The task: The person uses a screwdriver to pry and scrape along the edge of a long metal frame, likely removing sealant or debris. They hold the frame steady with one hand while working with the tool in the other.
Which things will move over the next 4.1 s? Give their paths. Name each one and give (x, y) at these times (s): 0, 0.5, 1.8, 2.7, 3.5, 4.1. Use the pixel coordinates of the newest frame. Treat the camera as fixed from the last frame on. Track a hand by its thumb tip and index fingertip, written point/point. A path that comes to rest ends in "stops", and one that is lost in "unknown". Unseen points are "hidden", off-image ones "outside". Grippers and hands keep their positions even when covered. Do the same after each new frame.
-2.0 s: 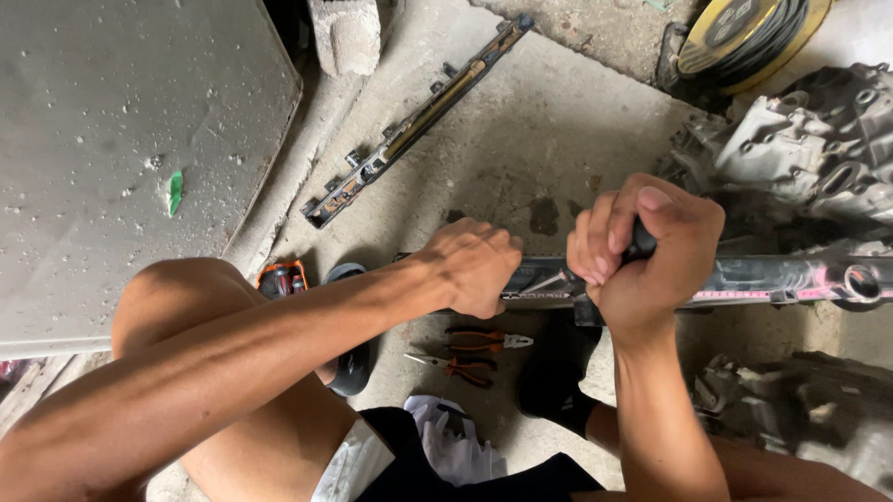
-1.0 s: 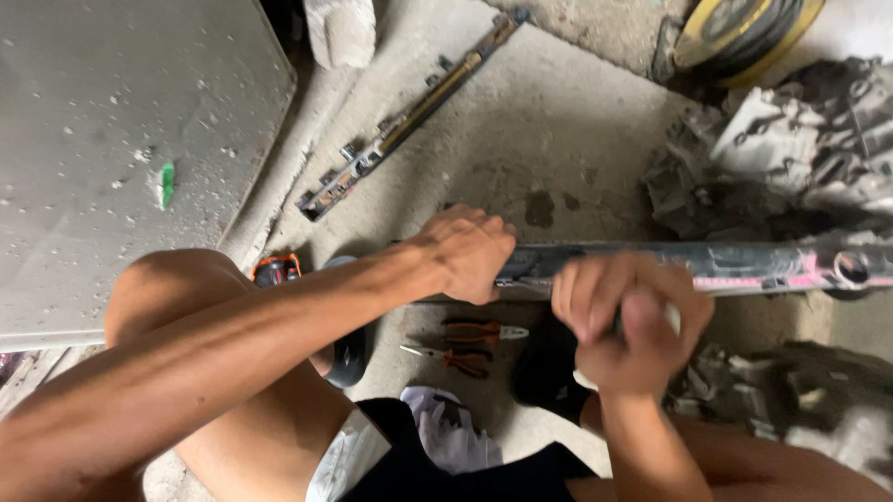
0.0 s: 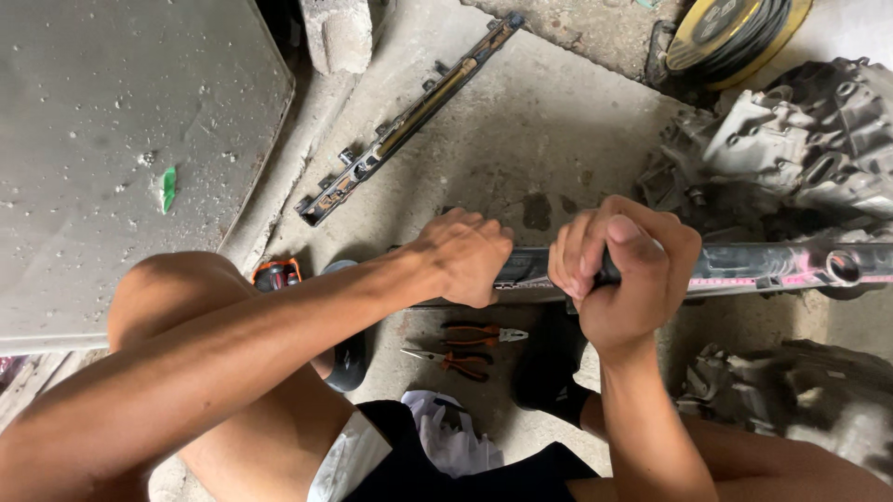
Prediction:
black and red screwdriver: (579, 272) (575, 218) (572, 212) (606, 240) (513, 304) (489, 315)
radiator with long black top and metal frame: (700, 269) (685, 271) (686, 269) (710, 270) (635, 264) (609, 261)
left hand: (488, 295)/(486, 250) (489, 299)/(487, 257) (491, 299)/(491, 251) (504, 274)/(473, 232) (462, 254)/(432, 228) (466, 252)/(434, 245)
right hand: (626, 227)/(598, 279) (612, 119)/(601, 171) (613, 121)/(599, 175) (682, 167)/(648, 213) (601, 281)/(561, 319) (542, 309)/(520, 334)

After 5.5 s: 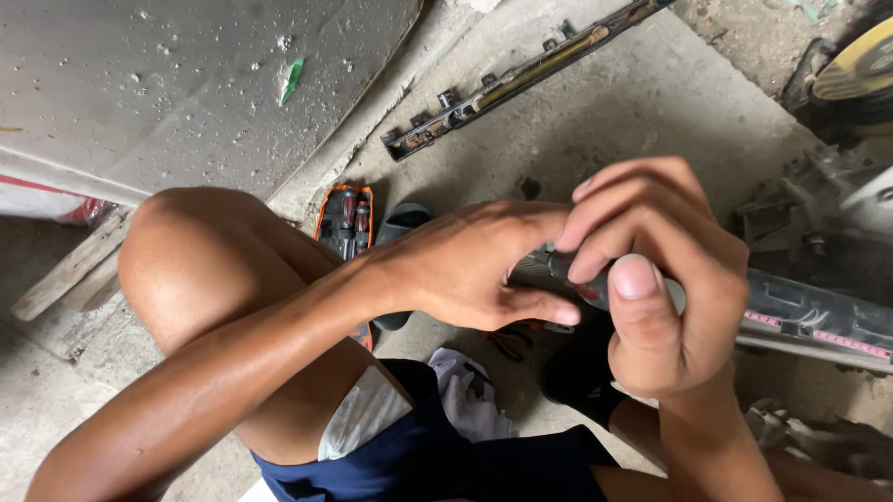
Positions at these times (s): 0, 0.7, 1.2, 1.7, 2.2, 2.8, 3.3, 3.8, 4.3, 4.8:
black and red screwdriver: (593, 279) (577, 259) (561, 316) (545, 323) (616, 255) (639, 274) (667, 326) (611, 280) (684, 235) (652, 299)
radiator with long black top and metal frame: (760, 310) (752, 307) (724, 295) (716, 295) (719, 294) (680, 276) (714, 290) (672, 258) (674, 273) (674, 260)
left hand: (566, 326)/(584, 263) (539, 273)/(552, 257) (527, 197)/(536, 192) (520, 210)/(544, 217) (509, 209)/(552, 219) (524, 215)/(563, 225) (539, 213)/(563, 212) (547, 194)/(553, 183) (552, 195)/(558, 195) (573, 184)/(597, 190)
right hand: (621, 258)/(595, 264) (575, 272)/(567, 290) (567, 325)/(572, 360) (505, 406)/(545, 408) (673, 232)/(655, 294) (707, 290)/(719, 332) (676, 431)/(745, 423) (650, 299)/(647, 346) (861, 215)/(769, 259) (810, 336)/(737, 366)

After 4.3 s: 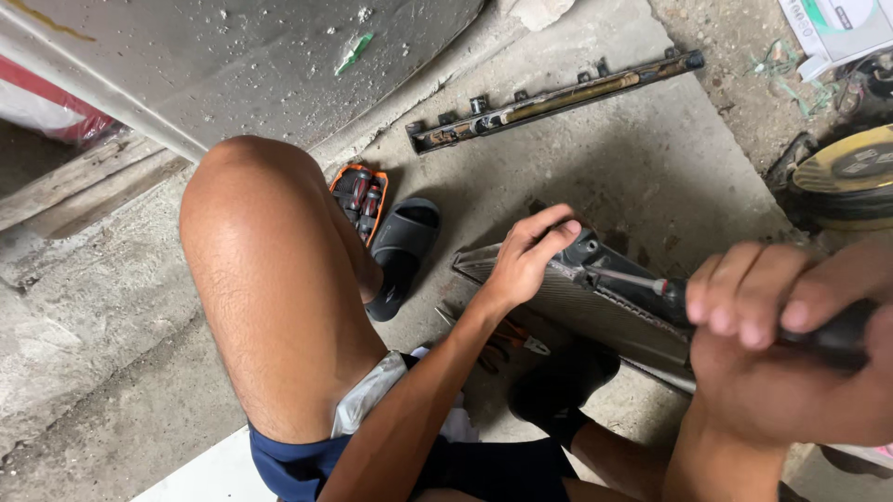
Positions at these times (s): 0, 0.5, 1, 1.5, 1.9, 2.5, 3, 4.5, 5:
black and red screwdriver: (712, 303) (690, 362) (657, 340) (586, 295) (684, 368) (661, 328) (693, 297) (696, 279) (657, 295)
radiator with long black top and metal frame: (670, 328) (677, 317) (664, 304) (706, 345) (704, 340) (656, 297) (653, 316) (657, 320) (616, 308)
left hand: (572, 229)/(574, 228) (601, 225)/(616, 234) (607, 254)/(598, 260) (610, 259)/(591, 270) (604, 259)/(597, 265) (611, 255)/(598, 262) (603, 254)/(600, 258) (594, 253)/(620, 256) (601, 248)/(624, 249)
right hand: (884, 325)/(786, 342) (846, 431)/(760, 441) (751, 385)/(699, 410) (579, 275)/(580, 300) (771, 444)/(753, 450) (725, 375)/(704, 380) (847, 275)/(773, 320) (844, 238)/(767, 293) (711, 260)/(673, 267)

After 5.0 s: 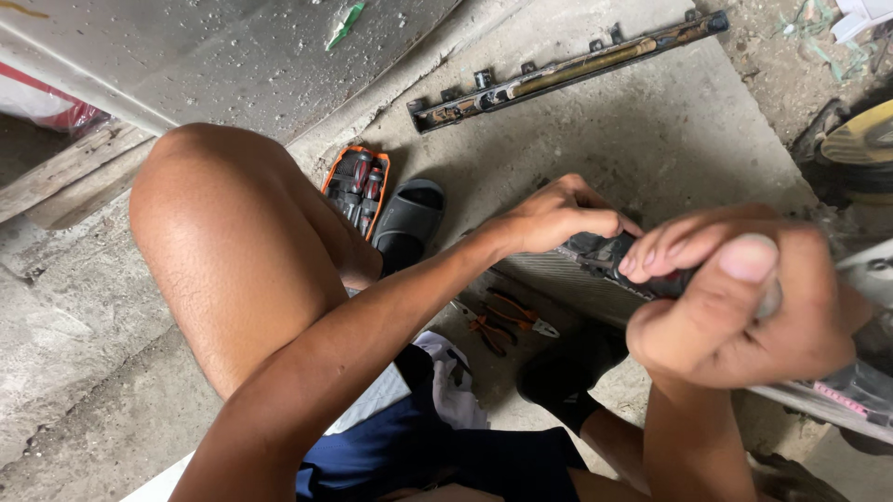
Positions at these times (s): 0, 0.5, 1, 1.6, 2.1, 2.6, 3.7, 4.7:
black and red screwdriver: (670, 282) (669, 245) (678, 282) (678, 276) (662, 274) (657, 276) (695, 288) (695, 277)
radiator with long black top and metal frame: (628, 290) (756, 350) (633, 295) (637, 297) (618, 281) (604, 278) (649, 288) (643, 298)
right hand: (732, 243)/(688, 250) (785, 171)/(718, 209) (837, 251)/(759, 276) (809, 235)/(742, 273) (749, 240)/(694, 278) (719, 254)/(685, 300) (846, 240)/(760, 281) (828, 247)/(744, 263)

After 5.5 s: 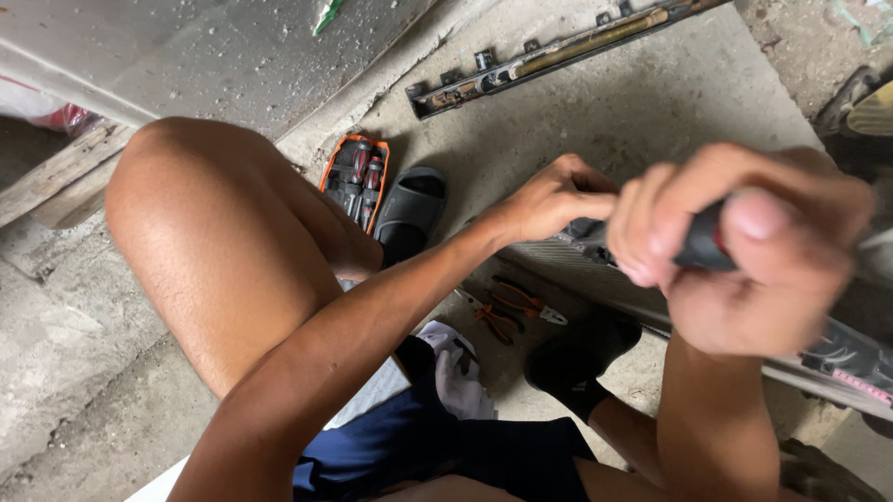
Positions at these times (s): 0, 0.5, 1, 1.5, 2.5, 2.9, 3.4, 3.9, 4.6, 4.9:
black and red screwdriver: (670, 243) (628, 186) (587, 169) (636, 225) (673, 192) (643, 188) (673, 188) (631, 216) (619, 192) (667, 202)
radiator with long black top and metal frame: (774, 351) (755, 324) (741, 320) (762, 326) (766, 332) (747, 323) (763, 329) (743, 317) (727, 317) (754, 325)
left hand: (608, 211)/(614, 209) (598, 199)/(610, 195) (607, 200)/(614, 203) (577, 199)/(590, 197) (558, 257)/(585, 225) (547, 248)/(581, 231) (564, 254)/(593, 222) (530, 245)/(563, 234) (530, 244)/(531, 238) (566, 252)/(591, 222)
right hand: (781, 229)/(677, 266) (661, 109)/(618, 207) (606, 65)/(568, 162) (675, 180)/(635, 249) (726, 111)/(666, 224) (676, 104)/(625, 161) (692, 70)/(659, 181) (629, 164)/(616, 241) (641, 111)/(579, 192) (737, 89)/(669, 204)

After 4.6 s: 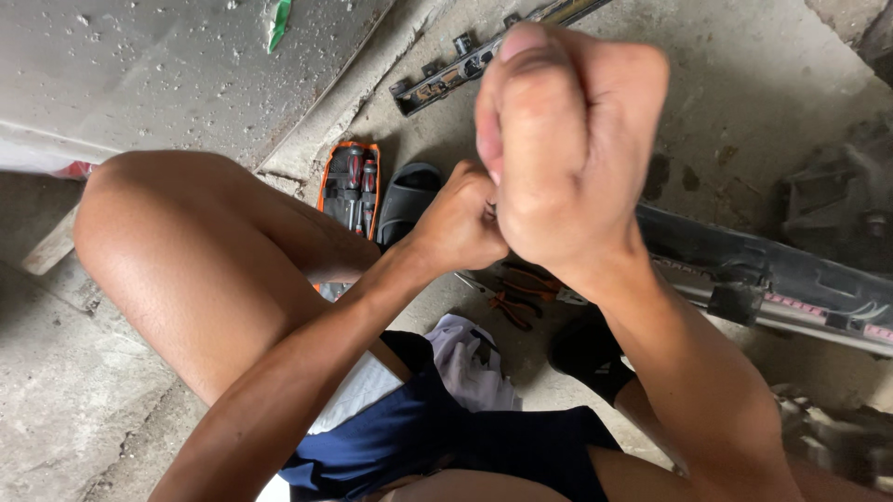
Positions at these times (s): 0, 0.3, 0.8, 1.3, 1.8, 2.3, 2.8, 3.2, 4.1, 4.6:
black and red screwdriver: (537, 153) (573, 155) (621, 184) (626, 184) (632, 193) (617, 216) (595, 192) (574, 174) (612, 147) (691, 195)
radiator with long black top and metal frame: (733, 272) (751, 276) (775, 289) (772, 294) (784, 307) (783, 287) (801, 287) (767, 279) (758, 276) (779, 315)
left hand: (517, 222)/(517, 216) (548, 225)/(566, 190) (548, 229)/(568, 184) (549, 244)/(565, 208) (551, 241)/(566, 201) (545, 243)/(558, 203) (527, 214)/(572, 164) (534, 214)/(548, 215) (544, 213)/(575, 173) (565, 207)/(587, 178)
right hand: (531, 65)/(505, 159) (608, 23)/(583, 157) (673, 113)/(625, 208) (671, 100)/(630, 219) (675, 122)/(639, 226) (664, 171)/(616, 261) (566, 131)/(558, 232) (566, 102)/(576, 215) (691, 49)/(646, 74) (876, 124)/(732, 212)

